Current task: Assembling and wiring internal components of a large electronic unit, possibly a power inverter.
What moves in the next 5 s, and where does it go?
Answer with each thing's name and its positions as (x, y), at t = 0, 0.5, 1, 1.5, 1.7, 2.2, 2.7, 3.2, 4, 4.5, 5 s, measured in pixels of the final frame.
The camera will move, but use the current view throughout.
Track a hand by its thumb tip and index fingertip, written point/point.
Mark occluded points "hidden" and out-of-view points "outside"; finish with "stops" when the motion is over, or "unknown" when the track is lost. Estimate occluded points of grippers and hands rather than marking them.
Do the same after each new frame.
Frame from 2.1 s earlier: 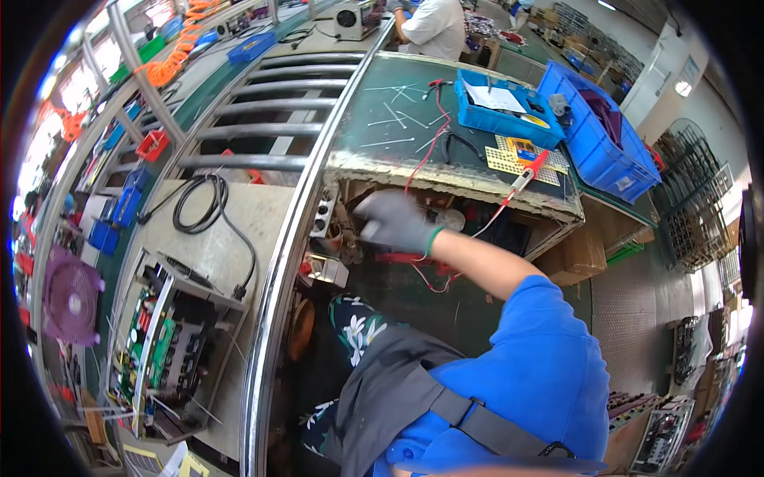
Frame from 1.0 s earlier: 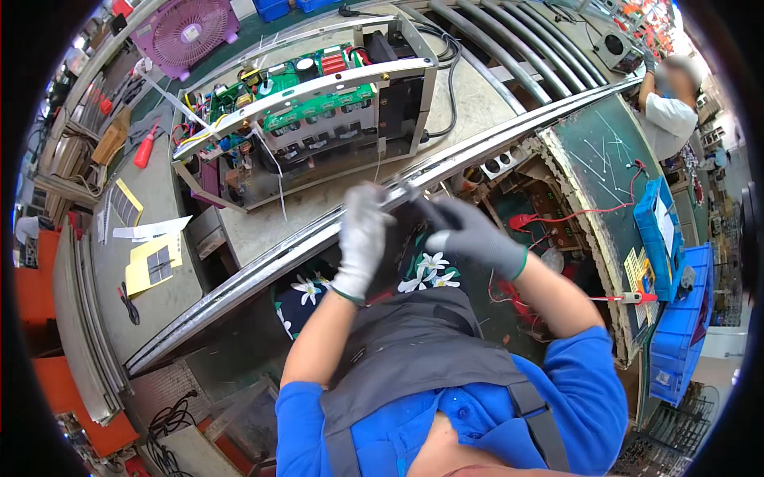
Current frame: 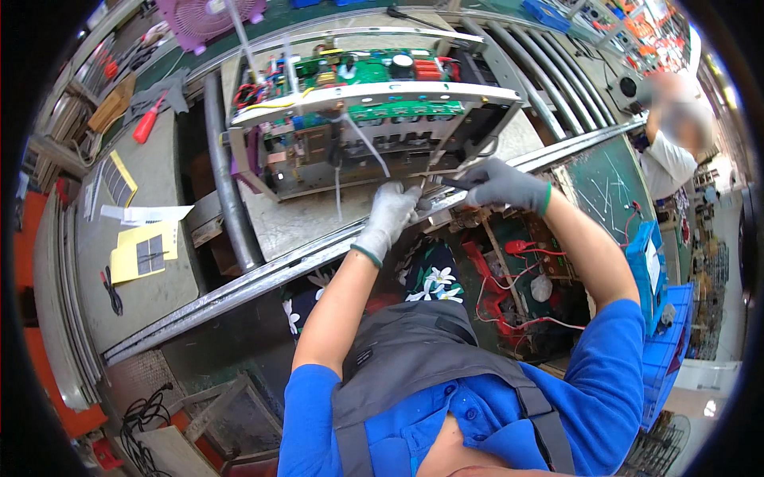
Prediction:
black-handled cutters: (451, 182) (371, 183) (367, 200) (389, 215) (414, 179) (414, 177) (414, 166) (411, 163) (376, 65) (325, 52) (335, 47)
left hand: (420, 188)/(419, 193) (338, 194)/(344, 193) (342, 265)/(355, 269) (283, 287)/(273, 270) (313, 315)/(315, 302) (376, 167)/(401, 134) (379, 154)/(400, 127) (377, 160)/(395, 134) (203, 42)/(221, 40) (254, 35)/(266, 44) (252, 22)/(259, 28)
right hand: (468, 199)/(467, 198) (397, 201)/(389, 182) (404, 217)/(398, 186) (411, 233)/(411, 184) (420, 198)/(443, 135) (391, 184)/(429, 119) (391, 179)/(426, 111) (387, 175)/(403, 112) (392, 114)/(369, 59) (352, 90)/(330, 47) (363, 80)/(346, 53)

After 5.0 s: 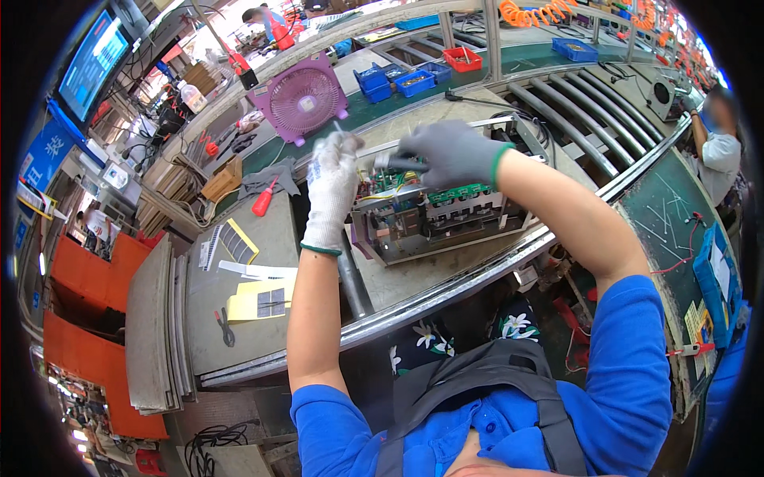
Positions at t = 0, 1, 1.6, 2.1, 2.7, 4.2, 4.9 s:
open metal electronic unit with circuit boards: (438, 197) (441, 244) (432, 243) (432, 243) (432, 243) (418, 250) (467, 247)
black-handled cutters: (403, 163) (545, 276) (462, 291) (465, 267) (424, 229) (472, 239) (666, 271)
left hand: (347, 141)/(353, 143) (404, 283)/(403, 282) (432, 273)/(435, 258) (353, 256)/(363, 253) (419, 274)/(416, 249) (348, 309)/(351, 311) (503, 271)/(501, 238)
right hand: (429, 176)/(415, 156) (534, 285)/(539, 265) (484, 294)/(462, 255) (488, 277)/(468, 249) (430, 242)/(410, 231) (499, 236)/(483, 211) (659, 282)/(671, 264)

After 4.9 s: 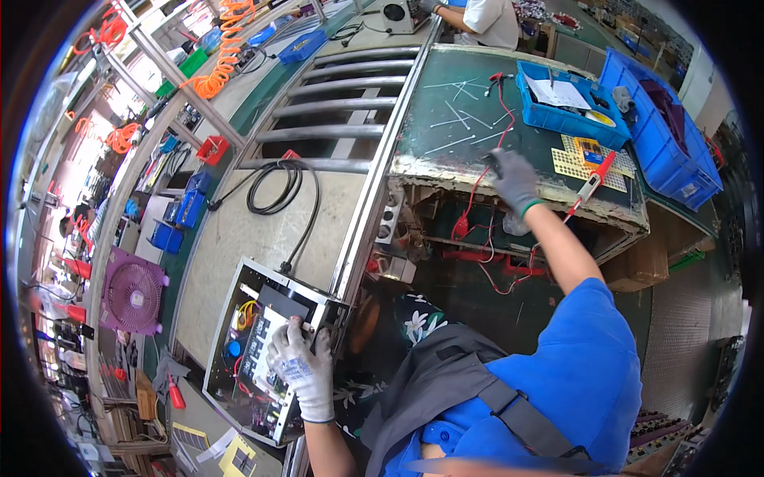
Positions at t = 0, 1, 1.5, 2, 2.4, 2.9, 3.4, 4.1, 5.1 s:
open metal electronic unit with circuit boards: (272, 352) (243, 364) (248, 357) (260, 314) (253, 317) (252, 314) (252, 314) (254, 323) (269, 294)
black-handled cutters: (493, 163) hidden hidden hidden hidden (536, 162) stops
black pliers with red handle tip: outside outside outside outside outside (280, 453) (358, 323) (373, 327) (352, 301)
left hand: (324, 333)/(296, 315) (245, 328)/(229, 304) (248, 338)/(229, 317) (223, 445)/(205, 445) outside outside (288, 306)/(264, 286) (296, 322)/(281, 328) (297, 286)/(284, 273)
right hand: (498, 175)/(495, 150) (358, 362)/(354, 346) (380, 344)/(374, 331) (379, 308)/(367, 300) (357, 303)/(347, 282) (352, 419)/(325, 395) (362, 341)/(367, 356) (367, 345)/(374, 316) (345, 302)/(347, 294)

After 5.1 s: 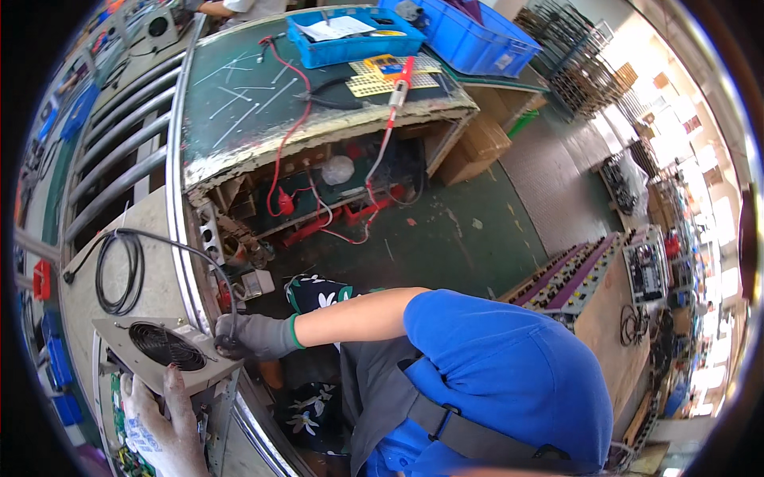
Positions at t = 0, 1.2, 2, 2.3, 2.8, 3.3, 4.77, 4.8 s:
open metal electronic unit with circuit boards: (161, 399) (158, 395) (149, 381) (147, 377) (148, 382) (142, 374) stops
black pliers with red handle tip: (232, 346) (253, 333) (229, 314) (228, 312) (229, 311) (233, 305) (253, 319) (252, 319)
left hand: (164, 375)/(146, 370) (165, 344)/(155, 343) (157, 322)/(152, 337) (154, 312)/(151, 330) (168, 326)/(161, 328) (155, 301)/(148, 319) (153, 310)/(148, 341) (154, 310)/(148, 342)
right hand: (227, 352)/(222, 343) (248, 342)/(275, 349) (238, 322)/(213, 310) (224, 315)/(219, 308) (238, 318)/(218, 306) (243, 318)/(220, 299) (254, 327)/(260, 323) (255, 329)/(261, 326)

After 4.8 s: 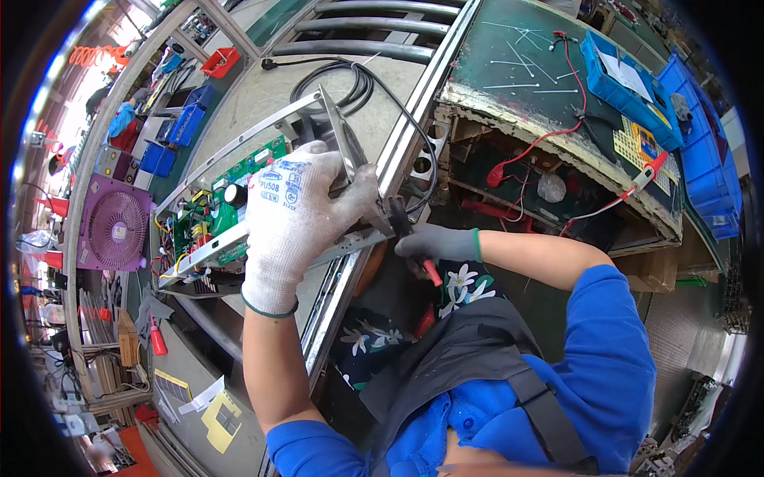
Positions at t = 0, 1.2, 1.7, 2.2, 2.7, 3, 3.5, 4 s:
black pliers with red handle tip: (413, 241) (408, 216) (462, 202) (359, 372) (230, 455) stops
metal tweezers: hidden hidden hidden (228, 421) (228, 421) (225, 417) (228, 388) (233, 387)
left hand: (370, 172)/(333, 188) (385, 160)/(350, 175) (386, 169)/(344, 165) (354, 382)/(342, 364) (242, 429)/(224, 433) (244, 415)/(226, 416) (248, 414)/(234, 410) (254, 411)/(242, 402)
right hand: (405, 249)/(409, 250) (394, 221)/(399, 210) (441, 198)/(445, 207) (417, 341)/(406, 316) (239, 364)/(206, 349) (232, 414)/(220, 410) (232, 380)/(226, 375) (233, 375)/(229, 375)

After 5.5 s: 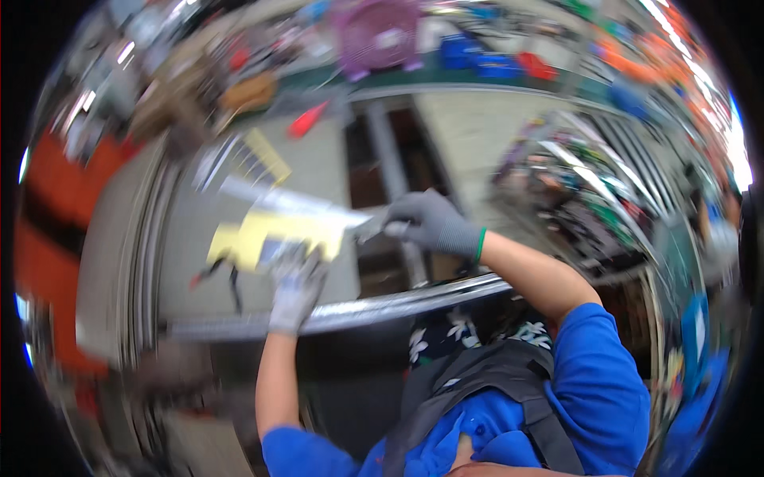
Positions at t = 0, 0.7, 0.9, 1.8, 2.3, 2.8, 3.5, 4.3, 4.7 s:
open metal electronic unit with circuit boards: (579, 197) (579, 201) (577, 203) (574, 199) (574, 199) (574, 199) (574, 199) (574, 199) (542, 163)
metal tweezers: (380, 223) (571, 123) (565, 121) (410, 218) (314, 206) (311, 204) (312, 208) (665, 268) (636, 218)
yellow label sheet: (275, 238) (308, 238) (308, 238) (266, 250) (252, 250) (252, 247) (251, 245) (349, 268) (349, 268)
left hand: (320, 275)/(316, 251) (550, 98)/(544, 96) (546, 104)/(544, 98) (326, 261)/(302, 239) (335, 237)/(314, 220) (337, 236)/(315, 216) (336, 236)/(315, 216) (490, 179)/(456, 145) (505, 76)/(469, 52)
right hand: (392, 229)/(389, 225) (576, 127)/(576, 124) (571, 127)/(573, 124) (421, 221)/(420, 215) (320, 209)/(321, 204) (320, 208)/(320, 199) (315, 207)/(318, 202) (669, 266)/(667, 259) (634, 216)/(627, 208)

